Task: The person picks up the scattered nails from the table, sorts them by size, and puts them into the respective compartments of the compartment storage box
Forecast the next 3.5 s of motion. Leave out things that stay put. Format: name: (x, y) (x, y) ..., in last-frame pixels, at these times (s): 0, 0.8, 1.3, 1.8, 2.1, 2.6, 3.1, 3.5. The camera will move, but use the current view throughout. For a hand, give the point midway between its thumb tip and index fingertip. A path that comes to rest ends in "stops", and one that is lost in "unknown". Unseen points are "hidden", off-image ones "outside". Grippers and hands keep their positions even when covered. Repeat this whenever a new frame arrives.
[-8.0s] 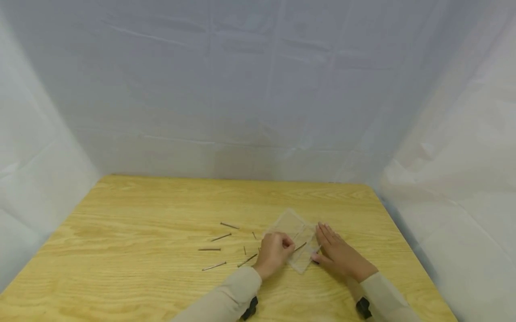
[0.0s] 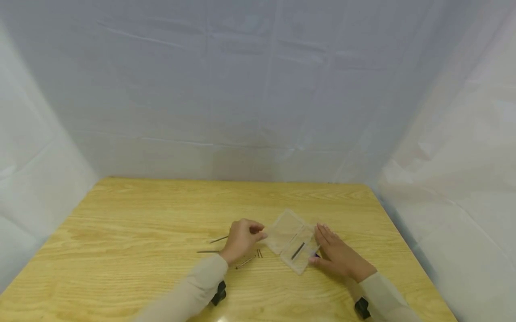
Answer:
left hand: (259, 228) (222, 228) (208, 236) stops

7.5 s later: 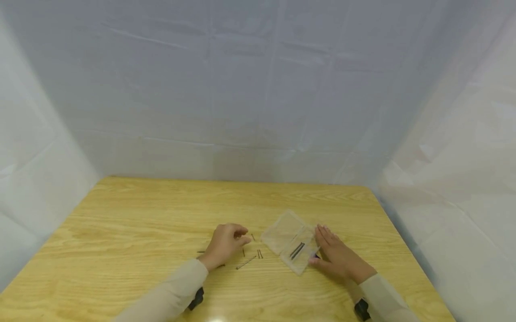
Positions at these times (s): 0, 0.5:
left hand: (244, 232) (218, 236)

